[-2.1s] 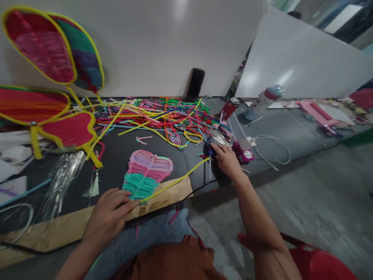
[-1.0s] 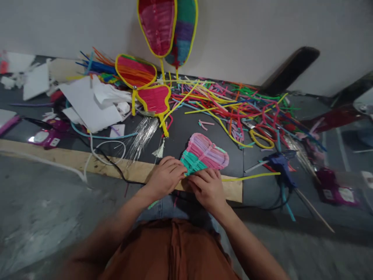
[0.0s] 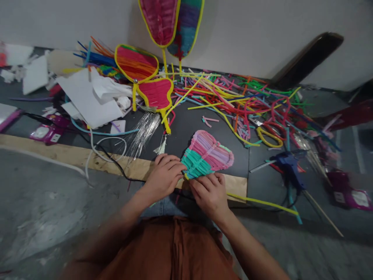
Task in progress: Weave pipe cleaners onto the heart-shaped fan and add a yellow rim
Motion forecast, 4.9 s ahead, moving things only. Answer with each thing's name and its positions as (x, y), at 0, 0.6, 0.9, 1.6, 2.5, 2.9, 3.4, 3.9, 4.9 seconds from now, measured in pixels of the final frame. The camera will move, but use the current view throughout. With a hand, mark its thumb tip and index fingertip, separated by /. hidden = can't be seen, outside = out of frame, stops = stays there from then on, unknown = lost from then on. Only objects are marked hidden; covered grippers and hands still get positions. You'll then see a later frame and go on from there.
yellow pipe cleaner: (241, 198) (241, 197) (241, 196) (243, 203) (242, 167) (240, 163) (224, 166) (225, 167) (227, 164)
left hand: (182, 174)/(187, 171) (184, 175)/(187, 175) (182, 187)/(189, 178) (186, 187)/(190, 180) (185, 190)/(191, 180) (189, 193)/(198, 181) stops
right hand: (192, 183)/(190, 183) (192, 183)/(189, 182) (191, 182)/(189, 182) (205, 187)/(202, 186) (205, 176)/(204, 176) (208, 174)/(204, 175) (227, 163)/(224, 163) (229, 163)/(224, 159) (234, 157)/(240, 145)

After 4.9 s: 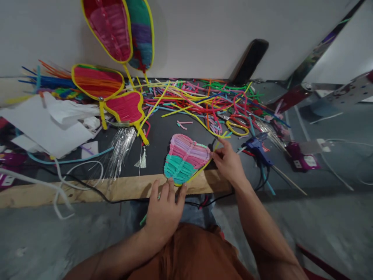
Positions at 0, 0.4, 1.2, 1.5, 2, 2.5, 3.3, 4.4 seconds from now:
left hand: (178, 197)/(185, 185) (179, 197)/(185, 185) (178, 191)/(185, 183) (175, 185)/(182, 178) (176, 183)/(175, 182) stops
right hand: (213, 154)/(215, 141) (209, 145)/(203, 144) (201, 144)/(194, 143) (201, 141)/(191, 140) (200, 142)/(191, 141) (198, 144)/(192, 141) (200, 144)/(192, 144) (206, 142)/(197, 143)

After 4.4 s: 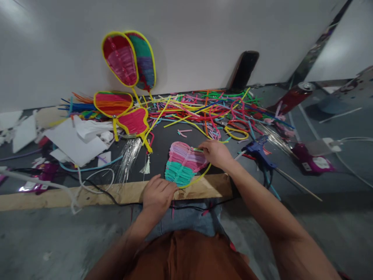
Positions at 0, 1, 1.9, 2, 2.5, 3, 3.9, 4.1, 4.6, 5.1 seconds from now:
yellow pipe cleaner: (209, 167) (213, 173) (216, 176) (217, 176) (217, 176) (217, 176) (221, 176) (222, 175) (220, 177) (216, 176)
left hand: (176, 186)/(176, 188) (174, 187)/(176, 184) (167, 189)/(170, 187) (168, 190)/(172, 187) (169, 188)/(174, 185) (166, 191)/(171, 185) (168, 198)/(175, 190) (168, 198)/(176, 189) (169, 196)/(175, 189) (174, 187)/(173, 188)
right hand: (205, 148)/(197, 149) (200, 174)/(193, 169) (181, 189)/(181, 190) (182, 188)/(181, 189) (182, 189)/(180, 189) (182, 188)/(180, 189) (184, 191)/(181, 190) (187, 190)/(184, 189) stops

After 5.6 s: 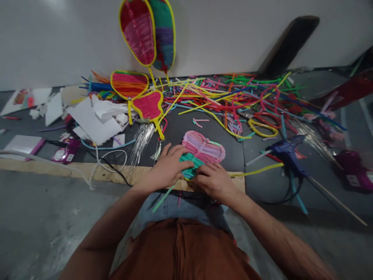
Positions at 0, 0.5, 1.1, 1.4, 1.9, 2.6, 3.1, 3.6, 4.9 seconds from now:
pink and teal heart-shaped fan: (199, 153) (200, 153) (198, 153) (198, 153) (198, 152) (197, 151) (197, 151) (198, 152) (191, 160)
yellow pipe cleaner: (235, 175) (215, 165) (221, 160) (226, 157) (225, 157) (220, 157) (219, 160) (216, 161) (233, 211)
left hand: (182, 174)/(192, 165) (180, 172)/(204, 155) (179, 169)/(208, 168) (179, 170)/(207, 169) (180, 172)/(208, 169) (181, 173)/(208, 170) (182, 172)/(208, 170) (181, 173)/(207, 158) (180, 177)/(183, 177)
right hand: (196, 180)/(196, 181) (219, 169)/(215, 170) (227, 157)/(223, 156) (241, 154)/(237, 150) (237, 151)/(234, 145) (211, 136)/(207, 138) (211, 137)/(205, 139) (213, 140)/(203, 140) (189, 180)/(188, 178)

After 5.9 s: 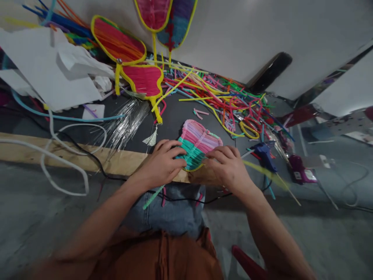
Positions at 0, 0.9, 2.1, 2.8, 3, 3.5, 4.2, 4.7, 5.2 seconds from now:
yellow pipe cleaner: (246, 163) (206, 148) (224, 172) (224, 174) (224, 175) (224, 175) (223, 175) (224, 178) (223, 179)
left hand: (181, 166)/(187, 167) (184, 181)/(186, 170) (182, 167)/(185, 168) (181, 166)/(185, 167) (176, 163)/(186, 167) (179, 164)/(183, 168) (177, 165)/(184, 168) (178, 165)/(183, 169) (168, 174)/(177, 170)
right hand: (209, 165)/(200, 163) (199, 166)/(195, 163) (190, 169)/(190, 173) (189, 173)/(186, 174) (189, 172)/(185, 173) stops

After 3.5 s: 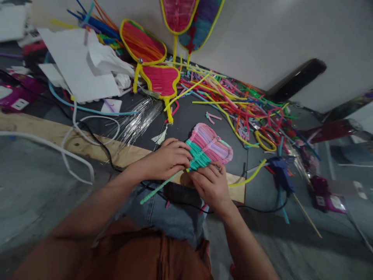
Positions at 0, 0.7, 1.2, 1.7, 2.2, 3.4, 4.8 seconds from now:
yellow pipe cleaner: (231, 185) (230, 185) (231, 188) (230, 189) (231, 186) (243, 172) (261, 159)
left hand: (185, 166)/(188, 170) (182, 167)/(189, 171) (183, 167)/(188, 171) (172, 174)/(182, 172) (177, 176)/(186, 172) (185, 169)/(188, 171) (176, 169)/(177, 166)
right hand: (193, 175)/(190, 175) (193, 175)/(188, 174) (192, 175)/(189, 173) (191, 175)/(188, 174) (195, 175)/(193, 175) (204, 177)/(202, 173) (226, 164)/(219, 163)

